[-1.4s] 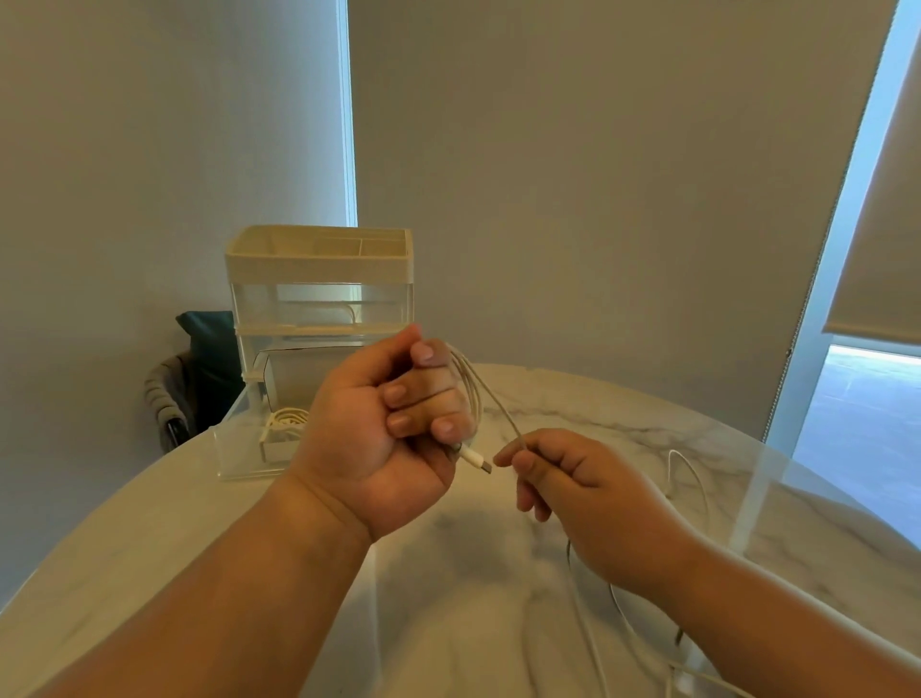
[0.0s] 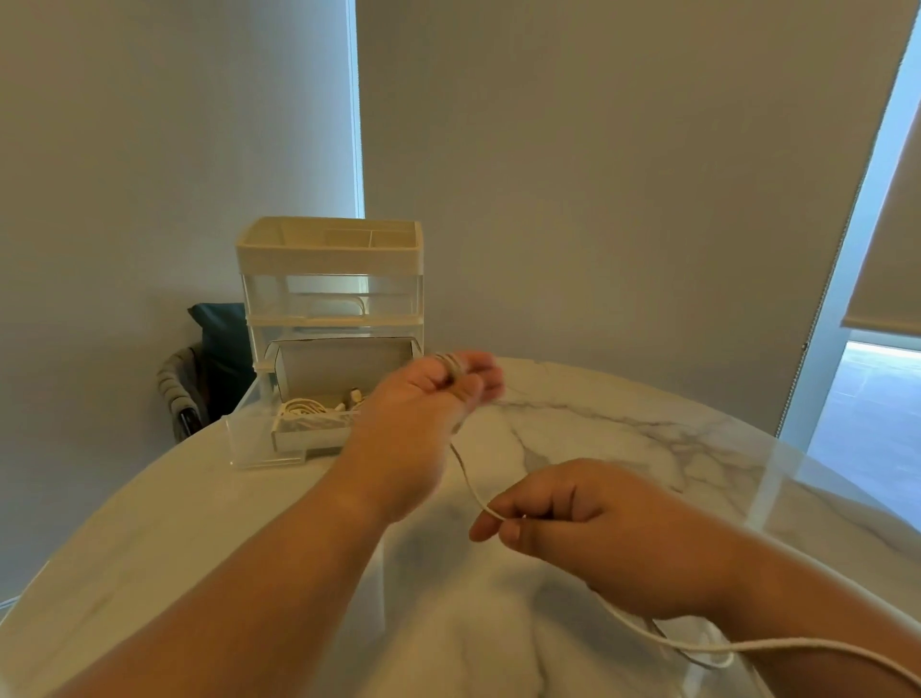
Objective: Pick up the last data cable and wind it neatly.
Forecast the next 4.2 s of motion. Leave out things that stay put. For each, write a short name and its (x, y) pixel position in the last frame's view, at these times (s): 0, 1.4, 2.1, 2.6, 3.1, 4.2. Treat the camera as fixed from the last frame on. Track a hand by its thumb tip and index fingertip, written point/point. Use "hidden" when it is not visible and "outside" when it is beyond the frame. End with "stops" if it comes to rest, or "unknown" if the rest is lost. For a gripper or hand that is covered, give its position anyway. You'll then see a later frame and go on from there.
white data cable: (459, 453) (568, 443) (416, 395) (436, 405) (562, 399) (540, 412)
left hand: (470, 378)/(491, 362) (560, 404)/(559, 447) (394, 363)/(396, 376) (415, 383)/(414, 390) (391, 369)/(404, 382) (488, 389)/(509, 443)
right hand: (493, 522)/(466, 530) (581, 407)/(579, 440) (620, 472)/(594, 452) (661, 398)/(574, 402) (638, 464)/(618, 464) (559, 448)/(552, 443)

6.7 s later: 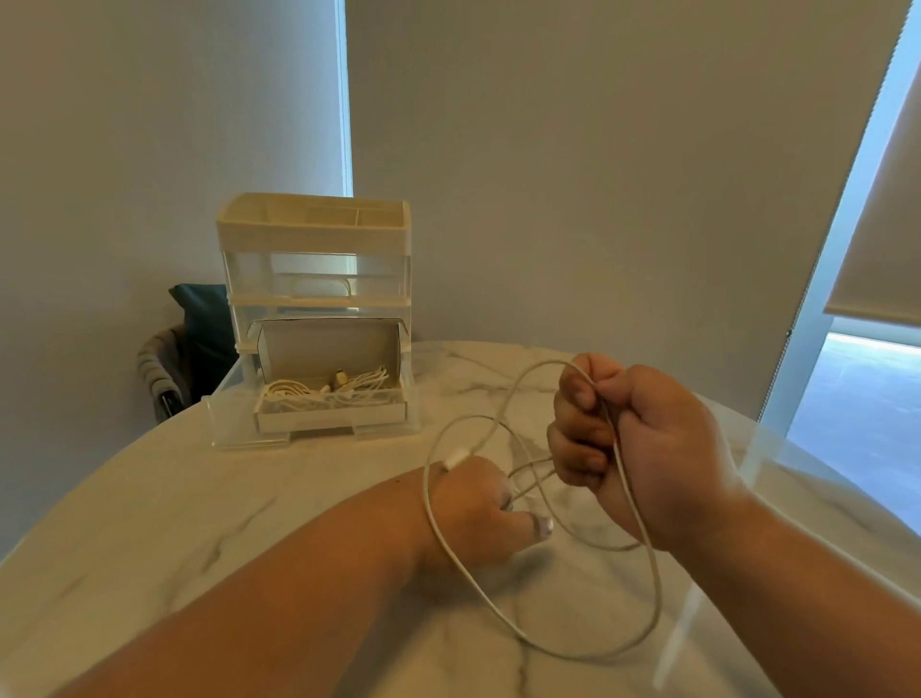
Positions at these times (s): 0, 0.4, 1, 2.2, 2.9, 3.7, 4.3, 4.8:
white data cable: (532, 472) (583, 526) (525, 425) (517, 454) (527, 469) (445, 378) (490, 407) (503, 429)
right hand: (594, 399)/(591, 410) (597, 364)/(582, 368) (624, 332)/(575, 388) (573, 373)/(593, 281) (546, 400)/(530, 413) (474, 500)/(450, 513) (526, 441)/(528, 463) (544, 433)/(519, 444)

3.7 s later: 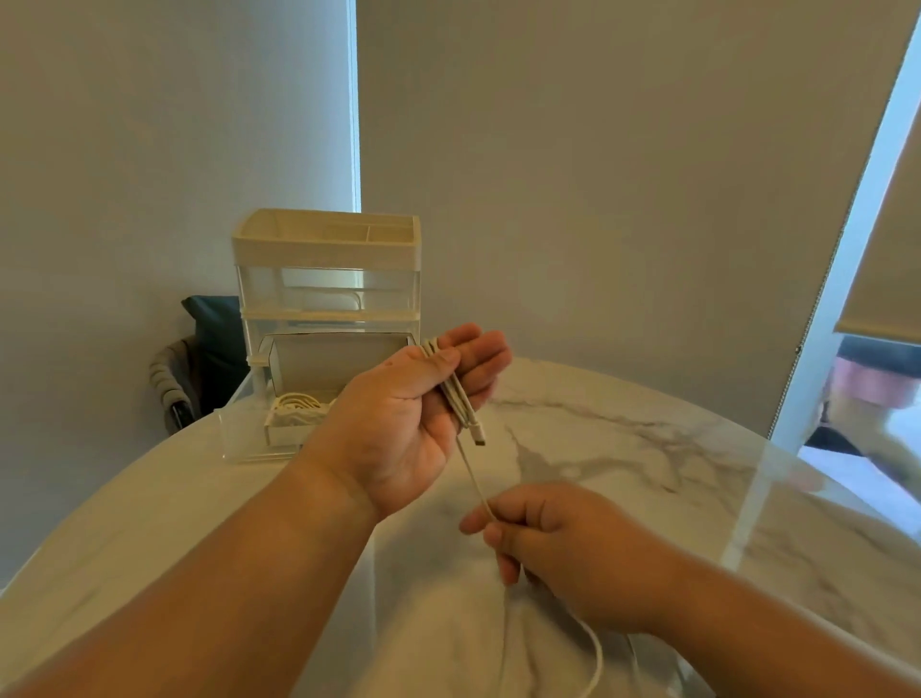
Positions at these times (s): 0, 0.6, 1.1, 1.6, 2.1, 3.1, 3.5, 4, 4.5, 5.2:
white data cable: (456, 396) (500, 424) (513, 446) (537, 474) (501, 418) (481, 404) (502, 421) (512, 499) (538, 465) (514, 444)
left hand: (458, 353)/(484, 332) (510, 439)/(520, 448) (525, 458)/(504, 481) (532, 482)/(503, 541) (478, 372)/(486, 409) (500, 413)/(524, 405) (514, 439)/(538, 444) (539, 467)/(554, 504) (550, 456)/(533, 511) (501, 424)/(496, 473)
right hand: (484, 518)/(460, 530) (536, 459)/(539, 482) (555, 452)/(530, 462) (555, 435)/(568, 454) (550, 459)/(542, 461) (508, 503)/(477, 506) (507, 504)/(490, 509) (546, 462)/(538, 479) (548, 469)/(551, 462) (623, 364)/(563, 378)

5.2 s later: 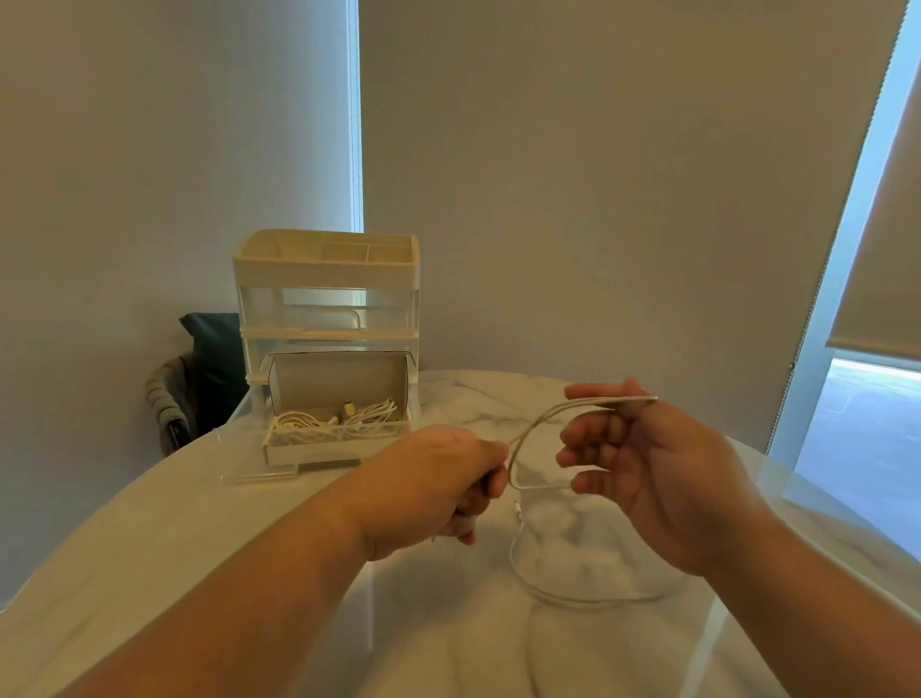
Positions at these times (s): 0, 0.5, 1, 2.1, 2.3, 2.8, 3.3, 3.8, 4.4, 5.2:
white data cable: (514, 463) (517, 468) (569, 509) (518, 463) (518, 420) (528, 472) (489, 469) (550, 502) (518, 492) (518, 504)
left hand: (500, 444)/(496, 494) (467, 424)/(469, 473) (573, 506)/(529, 538) (504, 466)/(487, 516) (492, 436)/(494, 489) (460, 416)/(476, 455) (433, 412)/(448, 444) (479, 459)/(474, 506) (552, 480)/(535, 537) (559, 452)/(581, 506)
right hand: (620, 383)/(561, 397) (513, 514)/(501, 524) (691, 352)/(594, 384) (650, 382)/(590, 400) (602, 438)/(625, 438) (526, 470)/(541, 414) (471, 696)/(443, 689) (527, 464)/(513, 472) (600, 425)/(583, 430) (545, 445)/(529, 473)

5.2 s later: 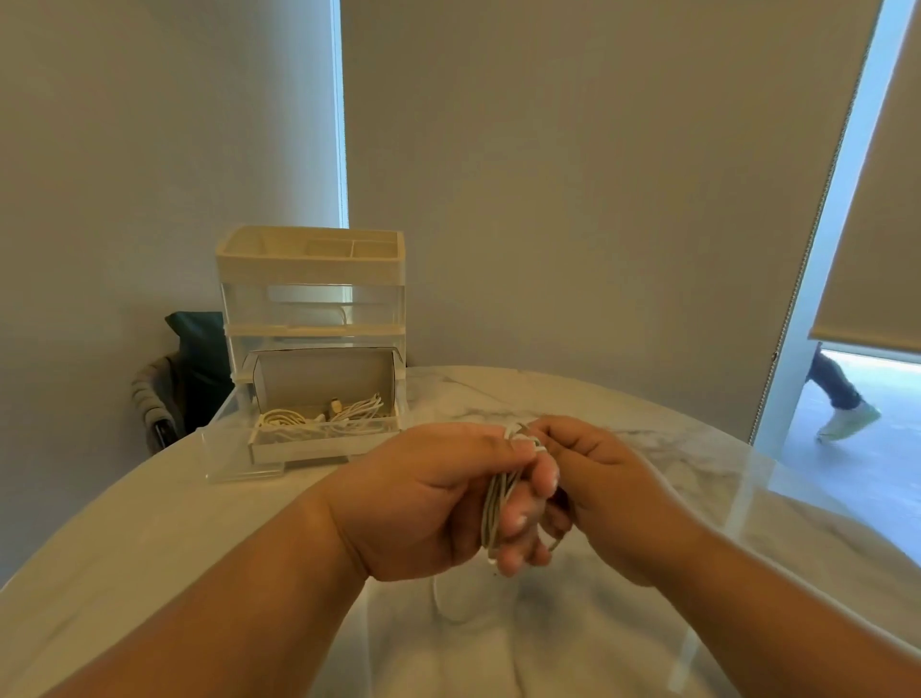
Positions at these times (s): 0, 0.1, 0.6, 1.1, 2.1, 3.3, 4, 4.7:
white data cable: (498, 496) (501, 483) (468, 426) (426, 414) (510, 507) (496, 430) (426, 411) (514, 488)
left hand: (536, 444)/(558, 497) (535, 440)/(569, 478) (483, 365)/(512, 377) (432, 379)/(455, 366) (545, 473)/(547, 530) (482, 390)/(491, 439) (441, 409)/(467, 392) (529, 489)/(519, 540)
right hand: (526, 438)/(511, 466) (529, 439)/(517, 460) (498, 465)/(478, 494) (471, 514)/(446, 510) (534, 478)/(534, 480) (517, 473)/(506, 493) (484, 508)/(485, 524) (525, 471)/(523, 486)

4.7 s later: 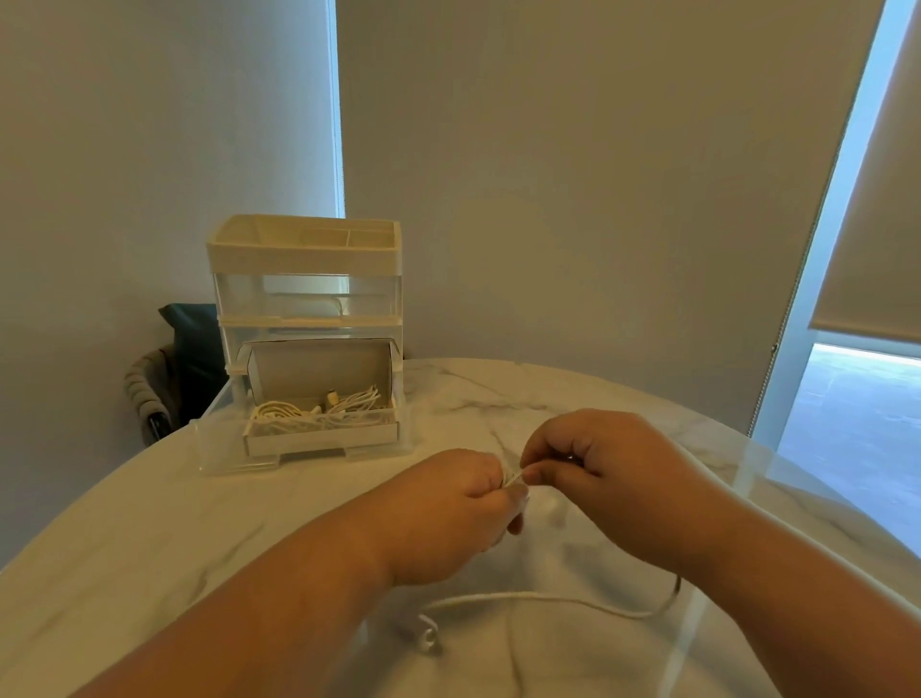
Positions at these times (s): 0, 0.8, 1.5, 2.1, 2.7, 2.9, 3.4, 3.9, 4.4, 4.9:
white data cable: (512, 479) (446, 475) (478, 458) (411, 395) (437, 404) (452, 392) (486, 475) (488, 457) (469, 490) (514, 494)
left hand: (527, 480)/(518, 531) (457, 436)/(459, 502) (503, 423)/(502, 485) (408, 334)/(432, 327) (439, 359)/(463, 343) (475, 404)/(502, 390) (506, 413)/(512, 485) (524, 452)/(518, 494) (524, 422)/(532, 468) (505, 395)/(517, 435)
right hand: (524, 462)/(522, 477) (526, 445)/(523, 462) (546, 408)/(521, 434) (502, 467)/(491, 450) (474, 520)/(449, 499) (481, 504)/(453, 486) (629, 346)/(525, 415) (512, 432)/(486, 444) (516, 420)/(506, 462) (527, 421)/(512, 461)

